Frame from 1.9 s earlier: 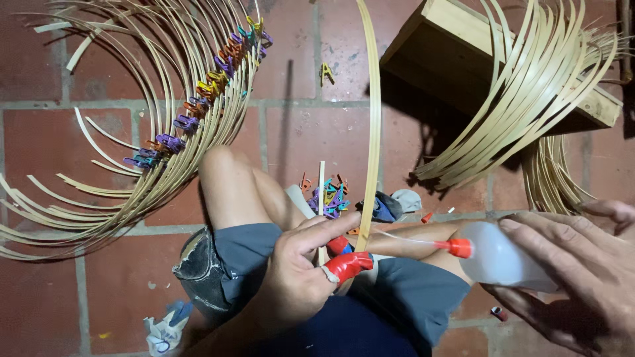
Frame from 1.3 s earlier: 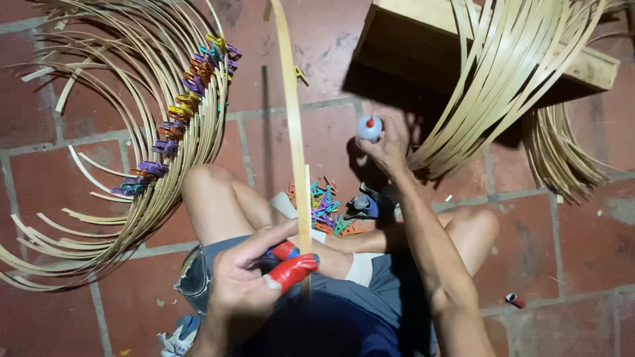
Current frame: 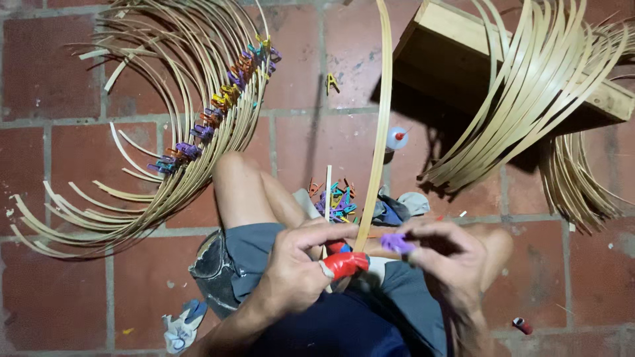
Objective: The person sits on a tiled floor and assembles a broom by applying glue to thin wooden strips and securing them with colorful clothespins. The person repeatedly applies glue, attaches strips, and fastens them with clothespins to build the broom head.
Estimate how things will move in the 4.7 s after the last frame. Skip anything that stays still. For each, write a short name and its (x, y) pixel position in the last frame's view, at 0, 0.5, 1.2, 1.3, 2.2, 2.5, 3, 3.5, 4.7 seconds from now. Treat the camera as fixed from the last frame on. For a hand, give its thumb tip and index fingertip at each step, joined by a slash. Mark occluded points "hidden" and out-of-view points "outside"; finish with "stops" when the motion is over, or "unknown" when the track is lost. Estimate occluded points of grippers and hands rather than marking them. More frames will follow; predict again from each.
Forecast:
joined bamboo strips: (371, 198) (382, 208) (342, 193) (344, 192) (365, 191) (362, 187) (349, 177) (371, 221) outside
purple clothespin: (397, 243) (386, 256) (361, 238) (362, 238) (375, 244) (372, 237) (362, 228) (379, 262) outside
purple clothespin: hidden hidden hidden hidden hidden hidden hidden (391, 217) outside
left hand: (357, 264)/(359, 233) (362, 277)/(364, 242) (326, 259)/(330, 226) (326, 262)/(331, 233) (342, 260)/(342, 243) (338, 252)/(340, 240) (328, 245)/(330, 233) (348, 273)/(349, 261) (40, 172)/(47, 158)
right hand: (412, 251)/(414, 234) (403, 269)/(408, 252) (351, 210)/(356, 200) (348, 219)/(347, 207) (359, 197)/(376, 192) (367, 187)/(373, 177) (362, 183)/(370, 180) (404, 229)/(380, 196) (442, 208)/(442, 202)

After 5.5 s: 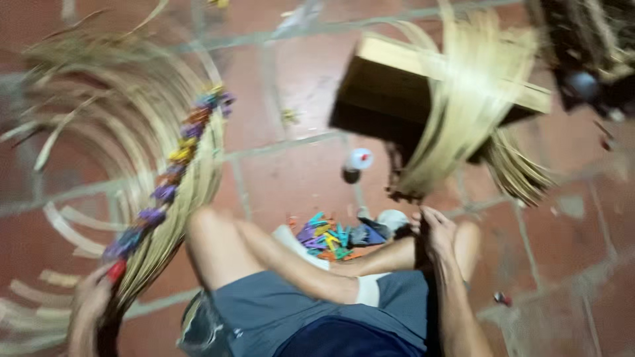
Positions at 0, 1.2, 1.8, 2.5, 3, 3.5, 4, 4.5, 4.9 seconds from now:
curved bamboo strip: hidden (341, 118) (389, 106) (364, 100) (373, 101) (404, 100) (392, 99) (279, 139) (285, 142)
curved bamboo strip: hidden (309, 147) (288, 206) (325, 231) (328, 228) (344, 224) (290, 212) (332, 285) (332, 283)
left hand: (121, 258)/(122, 252) (272, 76)/(301, 73) (276, 253)/(277, 218) (320, 264)/(317, 228) (321, 262)/(323, 227) (334, 253)/(342, 218) (348, 260)/(345, 229) (323, 268)/(311, 232) (323, 263)/(312, 226)
right hand: (427, 207)/(422, 205) (382, 263)/(387, 262) (400, 73)/(396, 82) (380, 22)/(376, 41) (394, 45)/(376, 53) (363, 214)/(352, 195) (366, 220)/(363, 184) (330, 246)/(313, 218) (349, 174)/(373, 159)

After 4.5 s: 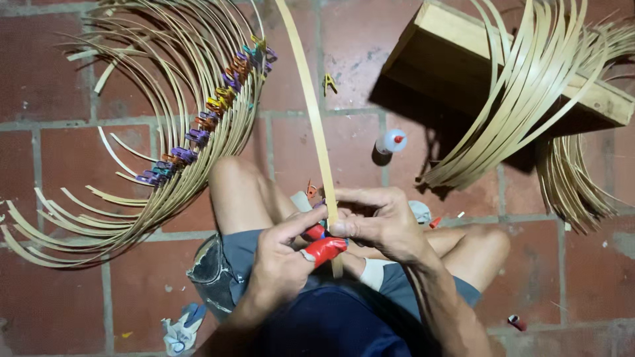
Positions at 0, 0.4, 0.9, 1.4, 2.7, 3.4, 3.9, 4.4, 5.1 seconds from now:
glue bottle with red cap: (392, 142) (392, 142) (419, 174) (471, 241) (466, 211) (398, 156) stops
curved bamboo strip: (314, 109) (319, 113) (325, 113) (339, 121) (343, 118) (326, 120) (345, 128) (348, 130) (398, 130)
curved bamboo strip: (336, 265) (336, 262) (333, 271) (337, 279) (340, 279) (334, 277) (338, 282) (340, 279) (342, 199)
turquoise clothespin: hidden hidden hidden hidden hidden hidden (369, 209) (440, 257) (396, 259)
grey and blue work glove: (419, 212) (419, 212) (419, 212) (419, 212) (419, 212) (419, 212) (419, 212) (394, 250) (401, 216)
left hand: (331, 247)/(327, 209) (332, 241)/(330, 203) (338, 251)/(334, 209) (347, 257)/(340, 210) (347, 258)/(341, 212) (334, 260)/(332, 223) (340, 264)/(342, 224) (343, 265)/(345, 227) (365, 278)/(368, 244)
right hand: (343, 227)/(332, 196) (384, 165)/(413, 154) (411, 192)/(430, 160) (476, 272)/(469, 203) (469, 241)/(479, 180) (388, 189)/(394, 179) (378, 219)/(377, 209) (454, 271)/(449, 242) (422, 273)/(414, 245)

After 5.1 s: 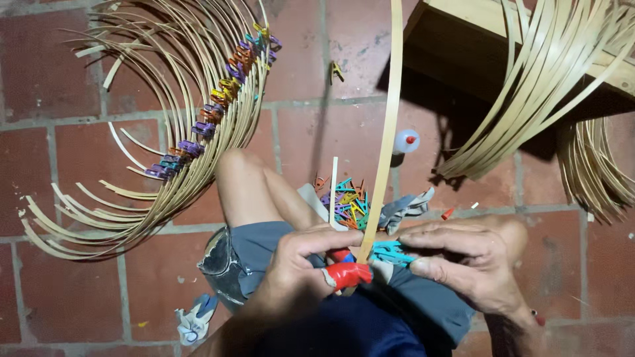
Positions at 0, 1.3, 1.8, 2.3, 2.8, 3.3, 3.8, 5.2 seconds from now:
curved bamboo strip: (391, 119) (328, 108) (301, 98) (342, 89) (366, 63) (394, 81) (405, 87) (178, 159)
curved bamboo strip: (333, 193) (304, 186) (294, 189) (283, 182) (285, 188) (291, 187) (298, 179) (152, 238)
turquoise clothespin: (390, 254) (343, 228) (332, 217) (349, 223) (364, 232) (370, 242) (372, 268) (162, 184)
teal green clothespin: hidden hidden hidden hidden hidden (456, 182) (276, 245) (140, 186)
left hand: (356, 275)/(360, 239) (311, 253)/(312, 231) (299, 243)/(303, 226) (320, 246)/(319, 229) (332, 252)/(333, 231) (338, 259)/(340, 243) (337, 276)/(339, 257) (156, 205)/(157, 196)
right hand: (417, 269)/(409, 240) (320, 185)/(325, 181) (317, 183)/(320, 176) (349, 216)/(351, 205) (355, 242)/(351, 228) (459, 181)/(448, 148) (323, 250)/(292, 221) (498, 183)/(494, 181)

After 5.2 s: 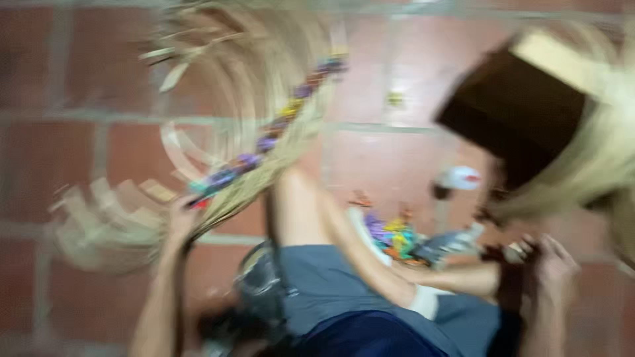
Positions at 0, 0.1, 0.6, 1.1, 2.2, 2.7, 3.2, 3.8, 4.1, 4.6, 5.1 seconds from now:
curved bamboo strip: hidden hidden hidden outside outside (383, 73) (596, 87) (505, 73) (497, 76) (585, 59) (426, 96)
curved bamboo strip: hidden hidden hidden outside (558, 95) (334, 126) (398, 212) (418, 202) (416, 203) (391, 178) (425, 238)
turquoise clothespin: (205, 186) (196, 194) (210, 199) hidden hidden hidden hidden hidden hidden hidden hidden
teal green clothespin: (196, 188) (192, 196) (209, 195) stops
left hand: (197, 206)/(198, 197) (201, 203)/(205, 198) (195, 190)/(195, 187) (257, 177)/(259, 169) (417, 142)/(433, 145) outside (392, 146)/(413, 112) (404, 230)/(412, 194) (405, 229)/(412, 194) (451, 231)/(465, 203) (429, 227)/(426, 188)
right hand: (543, 228)/(538, 225) (564, 229)/(558, 225) (582, 197)/(587, 200) (600, 210)/(599, 209) (542, 261)/(555, 260) (432, 242)/(439, 240) (534, 148)/(534, 149) (493, 101)/(488, 106) (486, 111)/(480, 111) (491, 211)/(487, 170) (434, 204)/(423, 171)

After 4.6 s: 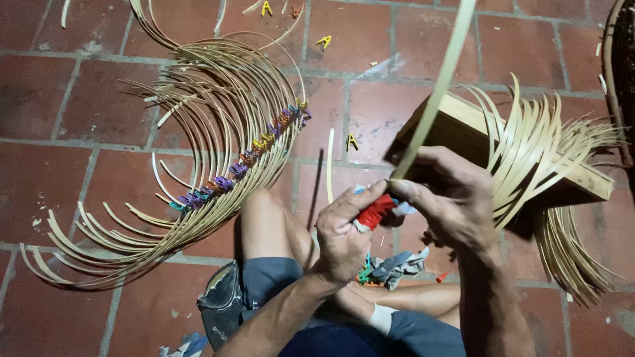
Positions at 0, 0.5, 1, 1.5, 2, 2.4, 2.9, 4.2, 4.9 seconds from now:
glue bottle with red cap: (410, 205) (410, 205) (410, 205) (414, 195) (464, 224) (469, 216) (466, 214) (397, 191) (397, 191)
curved bamboo strip: (442, 84) (362, 117) (356, 117) (352, 126) (360, 131) (363, 134) (363, 134) (359, 137) (376, 140)
curved bamboo strip: (330, 169) (365, 231) (361, 256) (353, 266) (356, 270) (357, 272) (357, 274) (349, 267) (350, 279)
left hand: (376, 211)/(383, 186) (368, 221)/(366, 190) (351, 228)/(359, 196) (354, 238)/(355, 207) (355, 244)/(359, 212) (356, 247)/(361, 214) (359, 245)/(362, 215) (342, 242)/(349, 216) (355, 255)/(361, 230)
right hand: (399, 189)/(398, 162) (370, 200)/(364, 176) (409, 211)/(429, 202) (401, 201)/(421, 184) (455, 251)/(447, 192) (462, 246)/(453, 188) (460, 242)/(450, 187) (396, 223)/(400, 223) (385, 230)/(382, 217)

